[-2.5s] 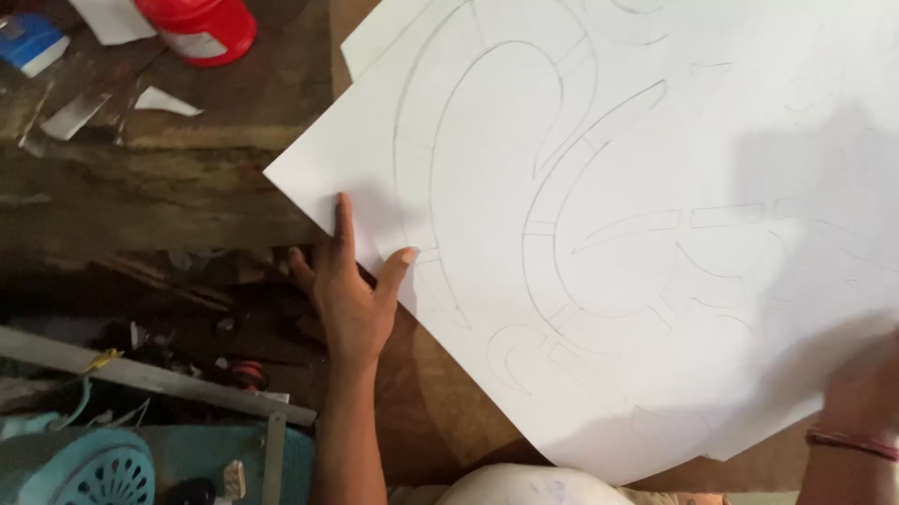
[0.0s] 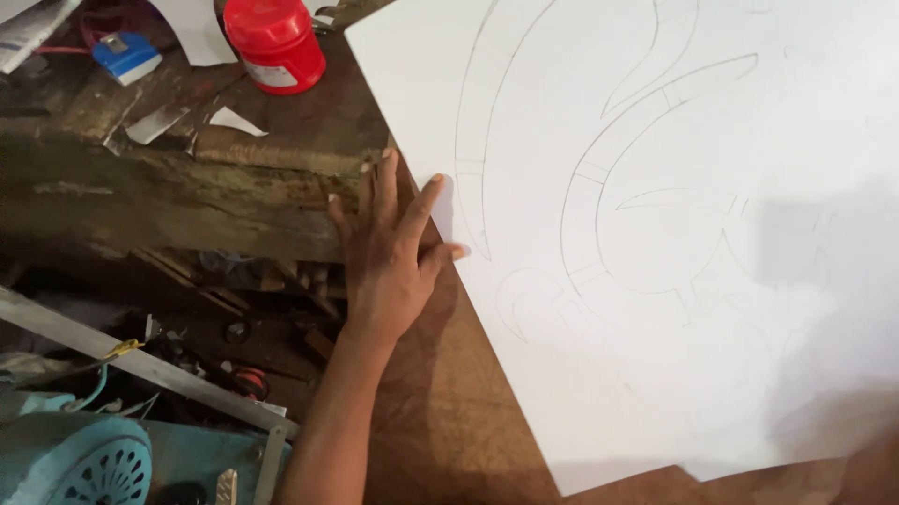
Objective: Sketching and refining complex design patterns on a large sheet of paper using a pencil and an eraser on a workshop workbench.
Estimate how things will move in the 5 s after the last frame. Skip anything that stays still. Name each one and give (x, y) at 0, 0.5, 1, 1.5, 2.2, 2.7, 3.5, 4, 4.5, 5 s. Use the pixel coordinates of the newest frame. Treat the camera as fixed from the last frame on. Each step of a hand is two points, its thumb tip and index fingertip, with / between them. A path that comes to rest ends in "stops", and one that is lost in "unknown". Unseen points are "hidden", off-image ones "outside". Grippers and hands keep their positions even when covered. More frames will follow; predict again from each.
large white paper sheet with pencil design: (674, 210) (685, 229) (674, 267) (653, 285) stops
red and black pencil: hidden hidden (678, 353) (629, 318) (632, 316) (639, 307) (650, 300) (658, 295) (662, 294) (671, 292)
left hand: (466, 251)/(442, 175) (488, 223)/(465, 159) (489, 222)/(471, 162) (488, 224)/(476, 170) (488, 226)/(474, 171) (491, 227)/(477, 169) stops

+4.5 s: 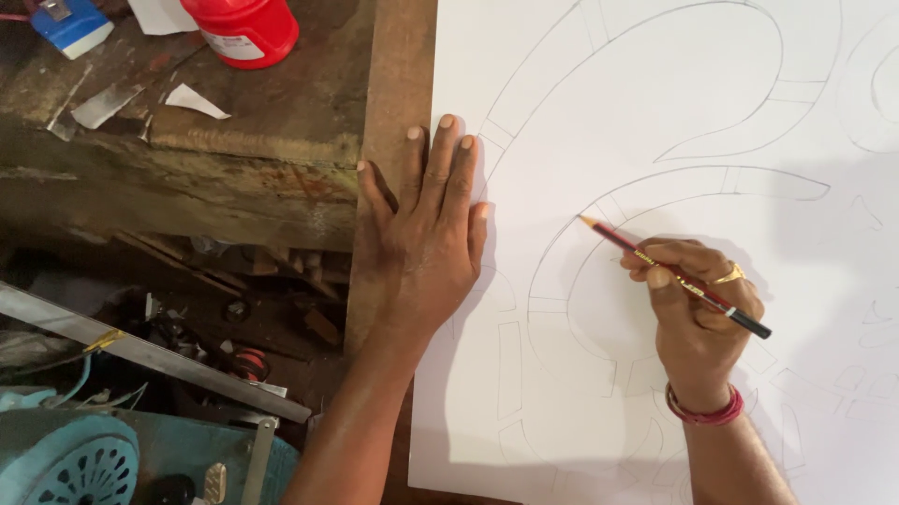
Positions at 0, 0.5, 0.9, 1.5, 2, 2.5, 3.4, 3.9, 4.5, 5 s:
red and black pencil: (674, 275) (684, 272) (685, 270) (676, 276) (668, 281) (676, 275) (644, 294) (645, 301) (642, 303) (640, 309)
right hand: (652, 262)/(649, 258) (668, 257)/(664, 253) (674, 254)/(670, 251) (660, 261)/(657, 259) (650, 266)/(647, 262) (658, 259)/(656, 258) (619, 281)/(622, 276) (614, 290)/(617, 287) (615, 288)/(619, 290) (612, 295)/(615, 293)

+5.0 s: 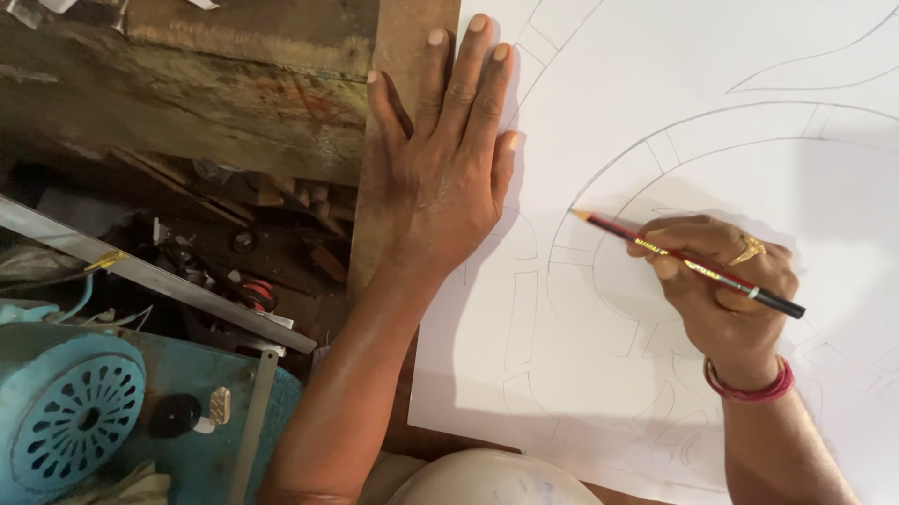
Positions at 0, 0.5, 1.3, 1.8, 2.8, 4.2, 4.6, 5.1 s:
red and black pencil: (687, 261) (677, 284) (673, 294) (670, 304) (785, 253) (715, 294) (719, 288) (722, 284)
right hand: (655, 244)/(659, 243) (641, 271)/(648, 265) (635, 289)/(641, 278) (636, 298)/(636, 285) (763, 237)/(758, 233) (672, 280)/(678, 274) (676, 271)/(682, 264) (679, 268)/(685, 262)

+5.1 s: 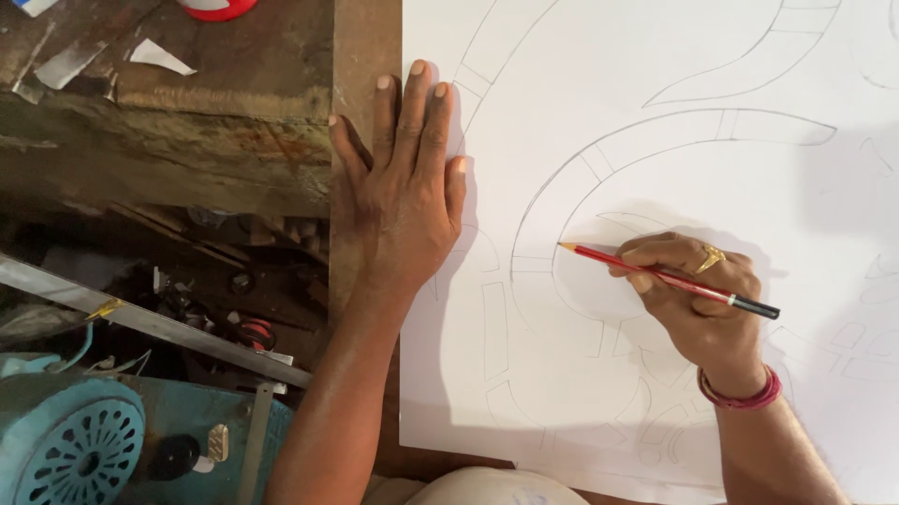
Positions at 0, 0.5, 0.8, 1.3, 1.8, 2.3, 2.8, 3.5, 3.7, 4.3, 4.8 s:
red and black pencil: (669, 278) (689, 254) (689, 255) (706, 239) (716, 235) (722, 240) (731, 241) (745, 239) (750, 241) (767, 243) (806, 247)
right hand: (629, 267)/(634, 261) (655, 244)/(652, 234) (653, 241)/(651, 232) (675, 224)/(671, 214) (687, 219)/(688, 209) (698, 219)/(701, 212) (711, 220)/(716, 213) (719, 218)/(726, 208) (739, 218)/(744, 208) (754, 219)/(758, 211) (789, 222)/(793, 213)

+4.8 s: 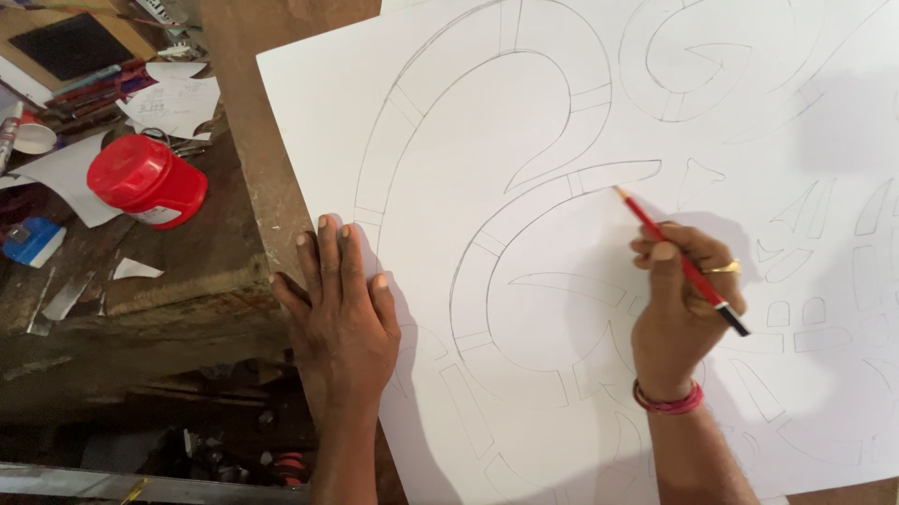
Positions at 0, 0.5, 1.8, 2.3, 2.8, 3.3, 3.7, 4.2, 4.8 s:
large white paper sheet with pencil design: (615, 255) (615, 255) (599, 234) (599, 217) (591, 227) (581, 211) (556, 248) stops
red and black pencil: (681, 260) (708, 259) (651, 442) (636, 424) (636, 438) (592, 419) (614, 248) (632, 201) (628, 212)
left hand: (382, 273)/(346, 230) (383, 273)/(346, 227) (379, 273)/(335, 231) (423, 349)/(377, 308) (421, 342)/(375, 296) (423, 322)/(383, 279) (421, 329)/(382, 285) (423, 337)/(386, 294) (426, 340)/(390, 296)
right hand: (659, 243)/(660, 234) (692, 240)/(693, 232) (627, 493)/(628, 445) (622, 468)/(615, 430) (627, 476)/(611, 447) (579, 436)/(567, 403) (583, 264)/(569, 240) (618, 193)/(613, 186) (614, 198)/(609, 198)

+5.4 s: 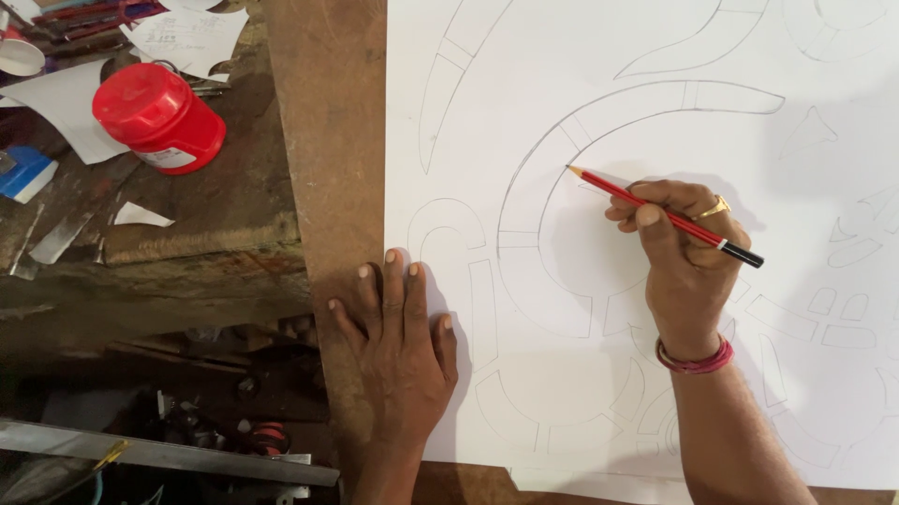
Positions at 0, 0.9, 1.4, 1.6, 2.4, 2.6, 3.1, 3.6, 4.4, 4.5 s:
red and black pencil: (664, 215) (647, 240) (647, 250) (649, 255) (670, 306) (675, 305) (660, 186) (650, 193) (591, 219) (590, 222)
left hand: (447, 316)/(414, 268) (445, 315)/(414, 268) (445, 315)/(415, 268) (444, 315)/(415, 268) (447, 309)/(413, 261) (449, 304)/(415, 256) (447, 301)/(413, 254) stops
right hand: (648, 202)/(641, 203) (622, 228)/(616, 222) (620, 244)/(615, 241) (619, 251)/(616, 247) (655, 312)/(651, 275) (643, 306)/(633, 282) (645, 180)/(636, 171) (624, 188)/(619, 180) (570, 220)/(605, 237) (567, 226)/(579, 232)

